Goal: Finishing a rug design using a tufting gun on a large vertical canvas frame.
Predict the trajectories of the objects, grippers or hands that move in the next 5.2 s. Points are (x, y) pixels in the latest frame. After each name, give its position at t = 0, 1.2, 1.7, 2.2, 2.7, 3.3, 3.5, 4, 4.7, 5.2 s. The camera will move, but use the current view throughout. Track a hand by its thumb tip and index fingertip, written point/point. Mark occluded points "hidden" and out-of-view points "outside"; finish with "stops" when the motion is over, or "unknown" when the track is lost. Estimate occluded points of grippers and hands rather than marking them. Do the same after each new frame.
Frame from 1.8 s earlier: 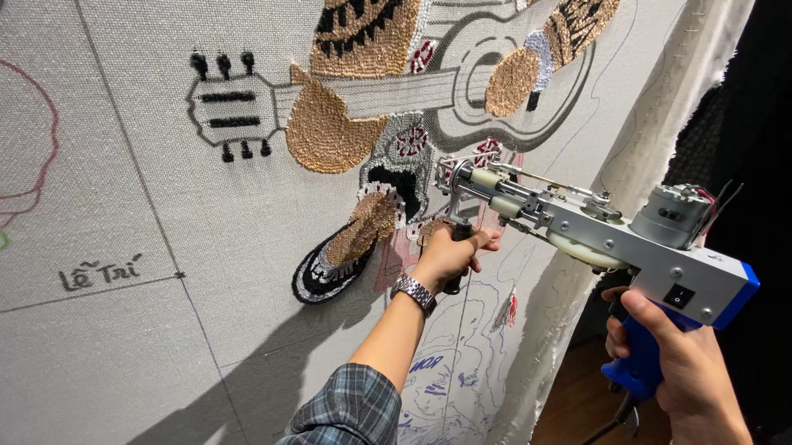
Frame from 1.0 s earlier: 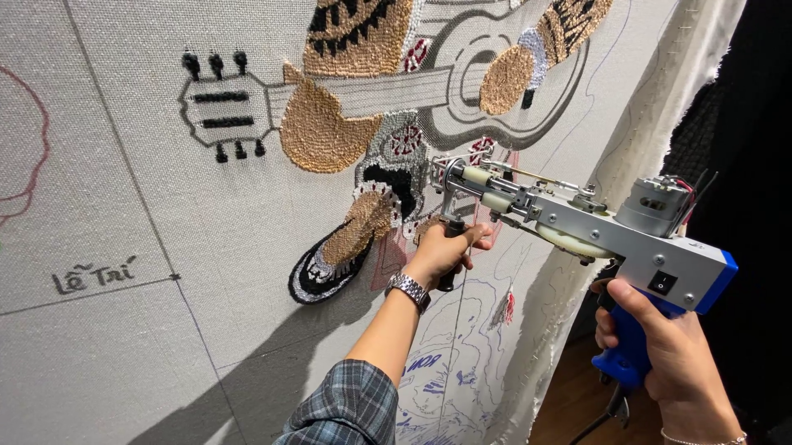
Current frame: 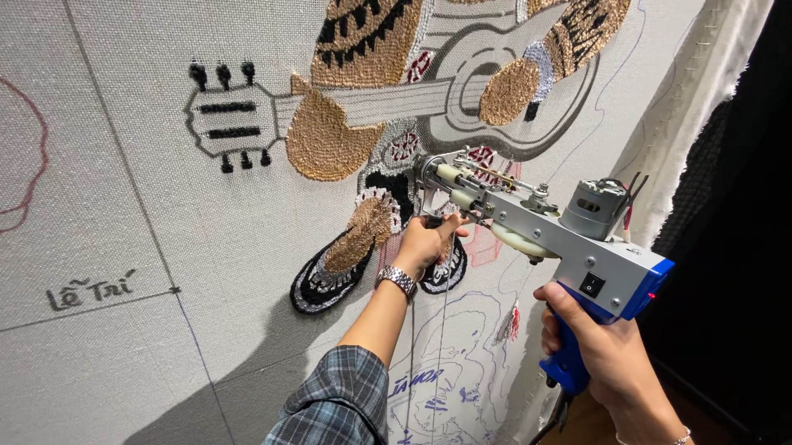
silver and blue tufting gun: (553, 236) (554, 234) (598, 258) (606, 301) (580, 306) (548, 299) (528, 294) (570, 310) (573, 314) (538, 298)
left hand: (460, 215)/(466, 225) (459, 207)/(462, 215) (491, 238)/(499, 243) (500, 275)/(498, 280) (479, 285)/(479, 290) (460, 270)/(458, 278) (447, 264)/(443, 272) (471, 281)/(470, 286) (474, 291)/(476, 293) (452, 273)/(448, 278)
right hand: (550, 290)/(540, 298) (553, 286)/(544, 296) (616, 320)/(589, 315) (630, 365)/(605, 354) (599, 371)/(587, 367) (556, 351)/(547, 351) (535, 347)/(538, 351) (592, 371)/(571, 365) (600, 377)/(589, 364) (547, 351)/(542, 349)

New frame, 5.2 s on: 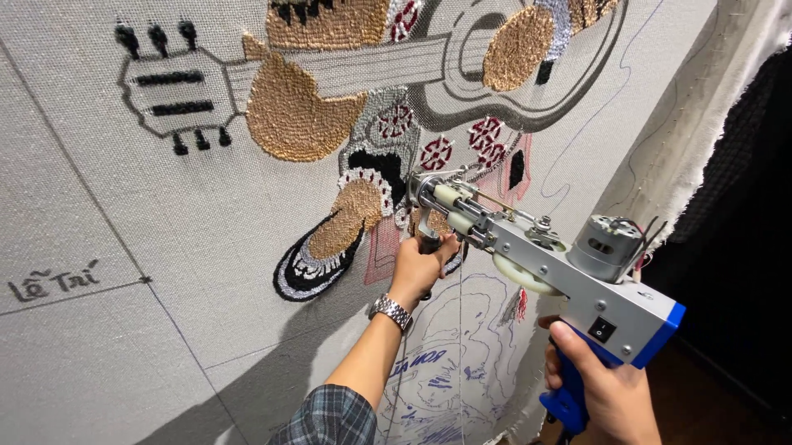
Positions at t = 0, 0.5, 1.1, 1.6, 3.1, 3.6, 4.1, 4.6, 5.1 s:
silver and blue tufting gun: (551, 269) (537, 271) (538, 268) (539, 263) (543, 246) (548, 240) (550, 236) (552, 230) (555, 224)
left hand: (457, 241)/(453, 246) (450, 240)/(444, 246) (447, 235)/(440, 239) (451, 231)/(438, 235) (450, 214)/(441, 221) (451, 208)/(442, 215) (453, 204)/(444, 213) (455, 195)/(444, 206) (459, 191)/(446, 203)
right hand: (557, 328)/(552, 325) (535, 329)/(528, 334) (533, 326)/(524, 328) (533, 320)/(521, 324) (540, 305)/(525, 312) (544, 299)/(528, 304) (545, 295)/(527, 301) (546, 289)/(530, 295) (550, 285)/(538, 296)

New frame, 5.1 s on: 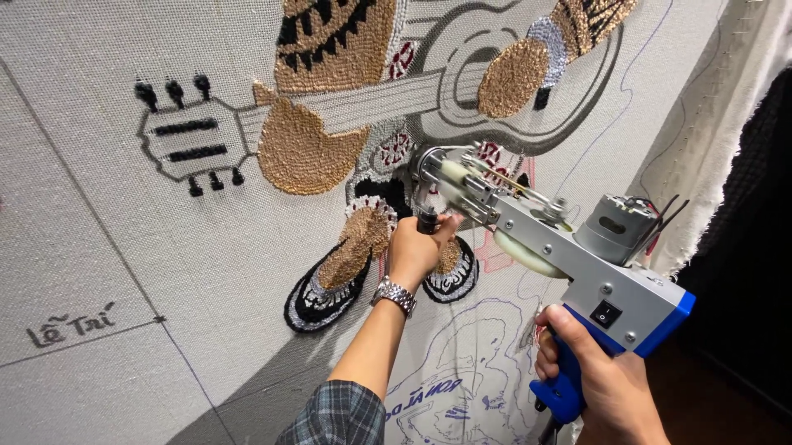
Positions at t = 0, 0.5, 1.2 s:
silver and blue tufting gun: (554, 248) (595, 256) (638, 309)
left hand: (460, 219)/(448, 231) (483, 235)/(481, 224) (520, 284)/(512, 277)
right hand: (552, 310)/(542, 321) (605, 323)/(590, 320) (677, 392)/(629, 370)

